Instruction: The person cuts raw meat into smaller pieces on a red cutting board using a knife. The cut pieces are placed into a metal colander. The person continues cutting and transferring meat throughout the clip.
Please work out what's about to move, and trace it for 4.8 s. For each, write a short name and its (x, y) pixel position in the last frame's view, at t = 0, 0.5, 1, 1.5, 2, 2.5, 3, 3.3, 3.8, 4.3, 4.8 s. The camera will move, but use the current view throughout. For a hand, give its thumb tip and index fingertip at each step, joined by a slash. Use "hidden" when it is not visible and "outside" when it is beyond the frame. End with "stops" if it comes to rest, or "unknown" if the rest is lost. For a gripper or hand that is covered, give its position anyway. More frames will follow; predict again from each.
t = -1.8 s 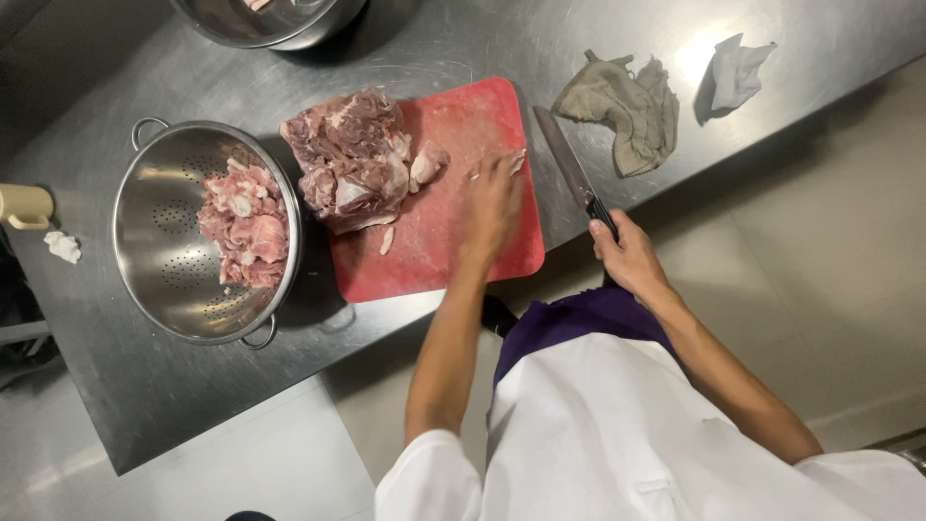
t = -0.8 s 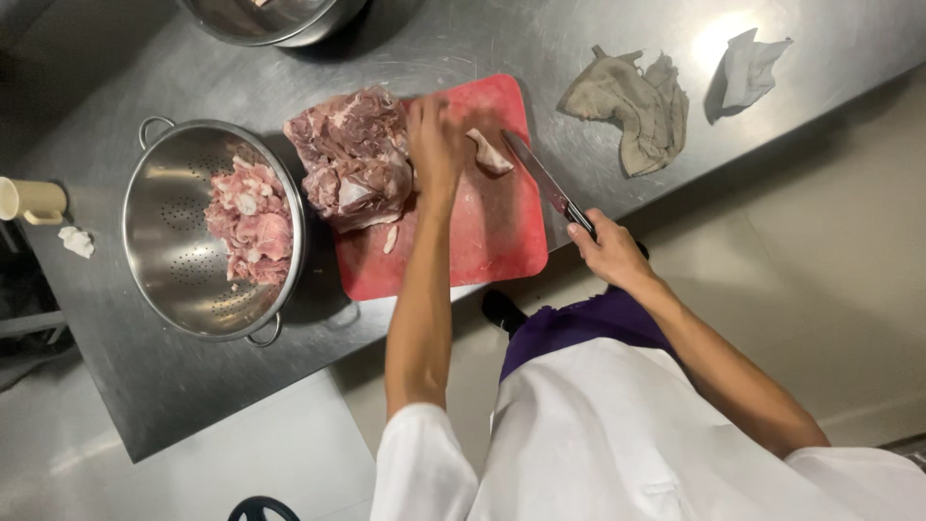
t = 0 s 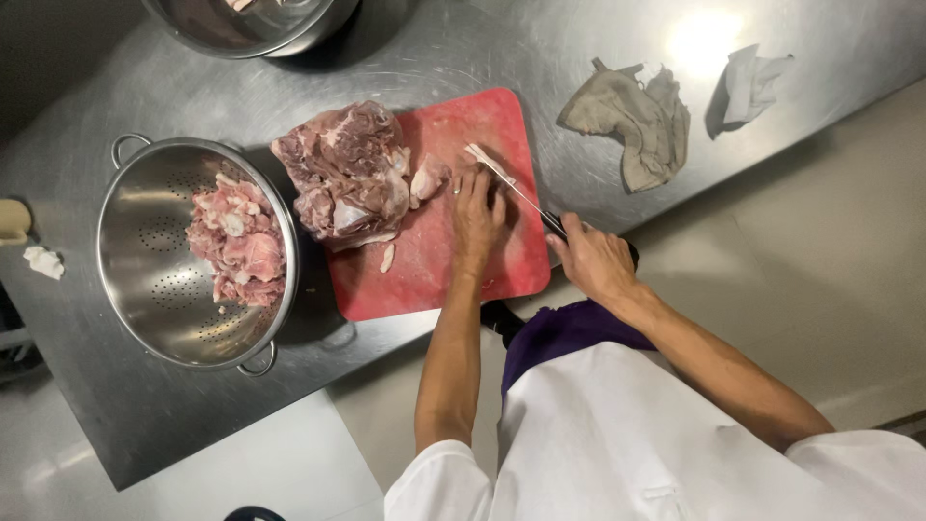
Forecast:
black-handled kitchen knife: (530, 201) (536, 208) (537, 215) (548, 232) (510, 181) (520, 211) (598, 184) (563, 205) (584, 195) (560, 202) (579, 196)
small fatty piece of raw meat: (488, 165) (486, 163) (489, 168) (497, 179) (492, 165) (492, 165) (492, 165) (503, 166) (494, 142) (502, 177) (508, 167)
left hand: (497, 188)/(490, 172) (496, 187)/(487, 170) (498, 190)/(489, 171) (495, 192)/(490, 177) (482, 205)/(480, 198) (467, 184)/(469, 176) (247, 228)/(213, 212) (506, 172)/(484, 166) (482, 148)/(475, 143) (499, 184)/(488, 170) (503, 179)/(499, 166)
right hand: (552, 239)/(570, 228) (565, 255)/(586, 245) (560, 256)/(577, 244) (566, 272)/(586, 260) (551, 229)/(570, 218) (567, 257)/(570, 264) (618, 235)/(623, 246) (589, 250)/(602, 254) (602, 248)/(609, 252) (589, 246)/(600, 252) (600, 243)/(609, 243)

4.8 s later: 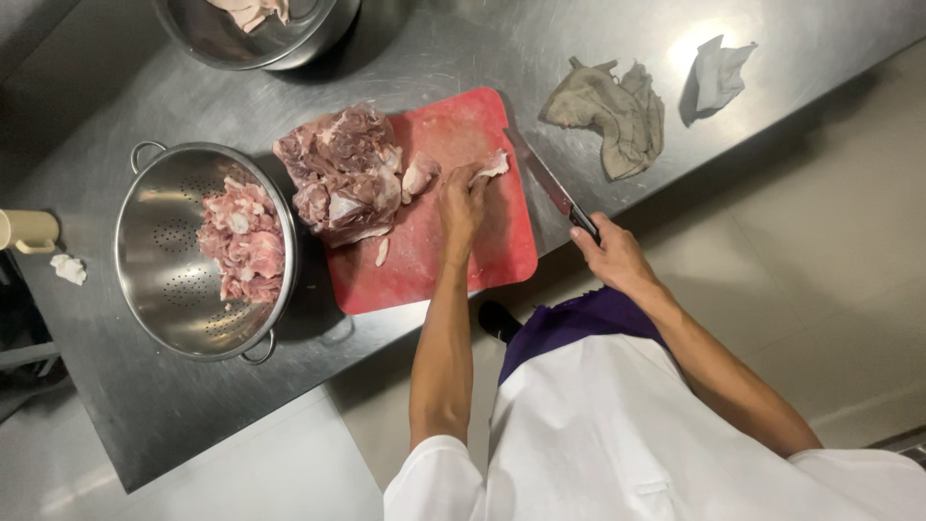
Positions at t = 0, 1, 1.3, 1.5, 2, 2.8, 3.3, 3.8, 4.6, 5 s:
black-handled kitchen knife: (554, 188) (532, 188) (533, 186) (517, 189) (498, 184) (506, 195) (527, 212) (504, 154) (561, 178) (549, 186)
small fatty piece of raw meat: (491, 166) (465, 148) (478, 170) (481, 167) (474, 167) (474, 161) (481, 173) (473, 178) (473, 178) (498, 176)
left hand: (484, 176)/(480, 164) (483, 151)/(471, 144) (464, 186)/(459, 180) (480, 183)/(477, 173) (483, 183)/(479, 173) (479, 187)/(475, 171) (481, 184)/(475, 172) (444, 183)/(443, 174) (216, 215)/(169, 201) (491, 166)/(491, 137)
right hand: (574, 232)/(584, 233) (554, 230)/(571, 229) (556, 229)/(573, 224) (542, 232)/(560, 222) (528, 226)/(545, 218) (539, 244)/(556, 234) (553, 254)/(573, 245) (544, 200)/(557, 194) (582, 211)/(587, 222) (575, 232)/(588, 242)

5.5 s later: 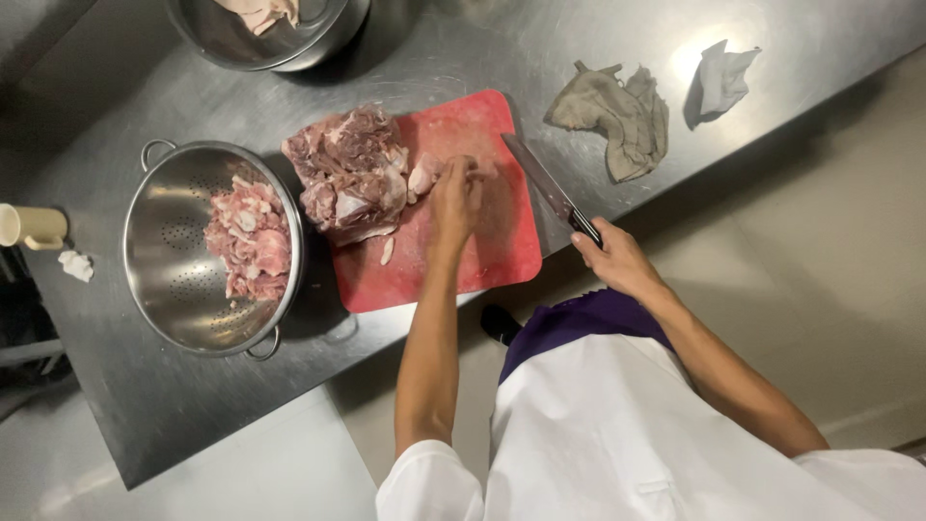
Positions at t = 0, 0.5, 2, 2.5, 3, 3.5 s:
black-handled kitchen knife: (553, 188) (525, 205) (522, 194) (513, 186) (503, 177) (517, 176)
small fatty piece of raw meat: (476, 182) (484, 192) (507, 203) (496, 196) (495, 191) (484, 189)
left hand: (480, 181)/(476, 169) (489, 217)/(478, 187) (498, 204)/(479, 179) (500, 218)/(482, 188) (502, 220)/(489, 191) (485, 188)/(476, 175)
right hand: (574, 237)/(584, 244) (560, 241)/(566, 253) (553, 226)/(566, 229) (547, 222)/(558, 220) (531, 212)/(527, 178) (544, 217)/(540, 187)

